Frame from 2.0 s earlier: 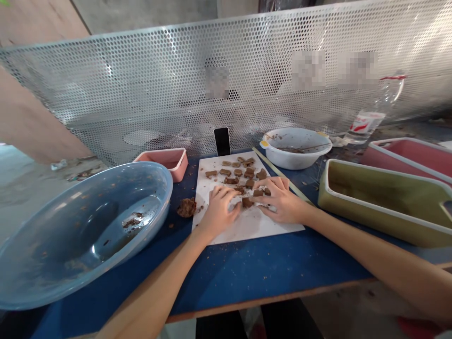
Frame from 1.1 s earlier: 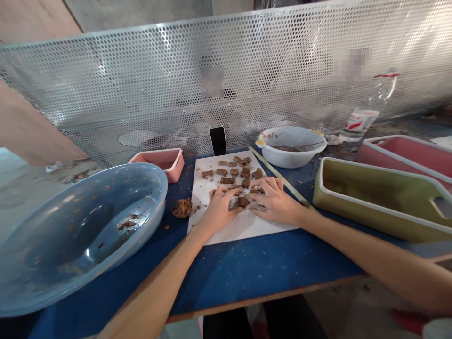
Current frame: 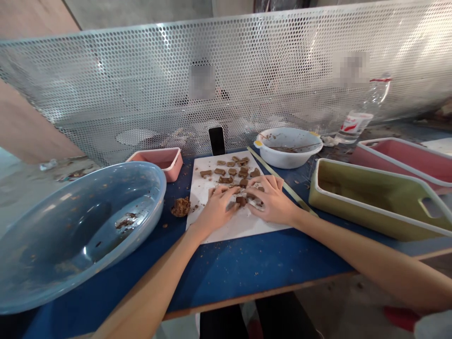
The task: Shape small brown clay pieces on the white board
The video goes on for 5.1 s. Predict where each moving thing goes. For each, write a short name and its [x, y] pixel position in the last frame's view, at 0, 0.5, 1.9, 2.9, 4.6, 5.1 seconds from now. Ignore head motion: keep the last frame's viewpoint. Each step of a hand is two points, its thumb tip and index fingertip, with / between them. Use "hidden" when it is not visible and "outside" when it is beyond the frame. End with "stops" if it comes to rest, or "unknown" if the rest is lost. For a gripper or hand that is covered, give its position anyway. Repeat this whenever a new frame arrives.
rough brown clay lump: [181, 207] [181, 207] [205, 207] [212, 215] [172, 215] [169, 217]
left hand: [237, 203]/[241, 189] [220, 195]/[227, 186] [195, 190]/[201, 196] [212, 203]/[211, 213] [194, 200]/[199, 190] [194, 200]/[202, 194]
right hand: [248, 202]/[245, 193] [258, 193]/[255, 189] [205, 221]/[217, 207] [209, 224]/[214, 222] [333, 174]/[343, 171] unknown

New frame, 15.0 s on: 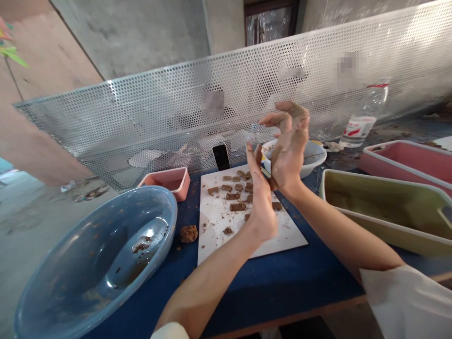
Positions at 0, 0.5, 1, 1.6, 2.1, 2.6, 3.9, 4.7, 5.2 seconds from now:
smooth brown clay portion: [273, 184] [281, 181] [274, 176] [269, 237] [266, 234] [262, 231] [267, 238] stops
left hand: [250, 164]/[252, 136] [285, 164]/[265, 141] [269, 171]/[273, 161] [279, 234]/[270, 229] [258, 220]/[263, 239] [267, 223]/[262, 237] [260, 222]/[262, 237] [262, 220]/[266, 240] [263, 219]/[266, 239]
right hand: [300, 121]/[275, 114] [321, 107]/[295, 102] [336, 91]/[309, 92] [289, 218]/[270, 205] [270, 233]/[257, 220] [268, 232]/[265, 226] [268, 233]/[267, 233] [280, 206]/[287, 222] [277, 203]/[282, 217]

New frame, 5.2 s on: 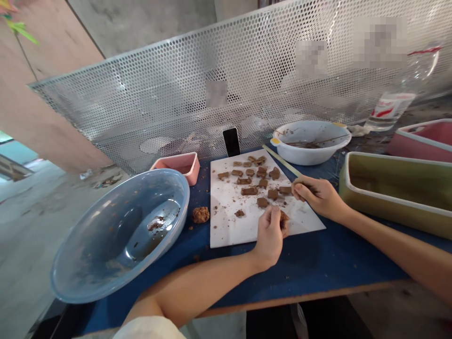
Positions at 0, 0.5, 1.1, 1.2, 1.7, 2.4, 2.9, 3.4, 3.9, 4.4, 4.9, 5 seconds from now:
smooth brown clay portion: [284, 221] [283, 221] [281, 218] [281, 217] [278, 210] [278, 214] [276, 213] [275, 214] [276, 215] [279, 213] [283, 215] [284, 216]
small brown clay piece: [304, 189] [297, 192] [289, 195] [289, 195] [291, 194] [287, 197] [297, 206] [297, 215] [297, 216] [300, 213] [309, 199] [311, 189]
left hand: [278, 199]/[279, 221] [277, 200]/[279, 220] [278, 200]/[275, 217] [280, 201]/[275, 216] [289, 215]/[283, 207] [289, 223]/[284, 207] [293, 212]/[279, 207] [286, 209]/[275, 207] [284, 210]/[280, 208] [291, 211]/[284, 211] [295, 215]/[285, 212] [294, 216]/[285, 212]
right hand: [294, 183]/[298, 199] [285, 193]/[280, 191] [283, 197]/[276, 196] [284, 198]/[277, 197] [282, 198]/[287, 193] [285, 201]/[275, 182] [287, 213]/[287, 206] [287, 222]/[285, 215] [290, 219]/[285, 218] [287, 221]/[290, 217] [292, 206]/[288, 196] [295, 192]/[292, 185]

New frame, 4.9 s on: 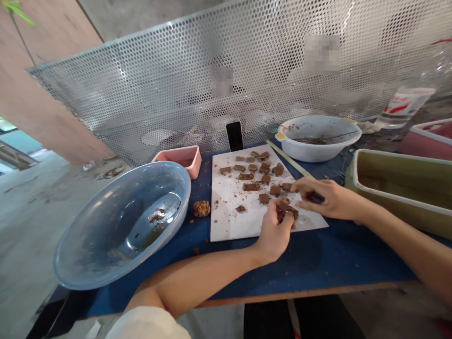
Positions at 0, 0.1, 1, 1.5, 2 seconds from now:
smooth brown clay portion: [285, 212] [286, 213] [286, 215] [290, 219] [284, 216]
small brown clay piece: [313, 197] [315, 186] [303, 187] hidden hidden
left hand: [297, 212]/[287, 209] [296, 213]/[288, 209] [302, 216]/[296, 214] [305, 224]/[301, 219] [300, 224]/[290, 213]
right hand: [295, 203]/[291, 193] [299, 189]/[296, 182] [292, 187]/[293, 184] [287, 193]/[284, 189] [293, 201]/[281, 194]

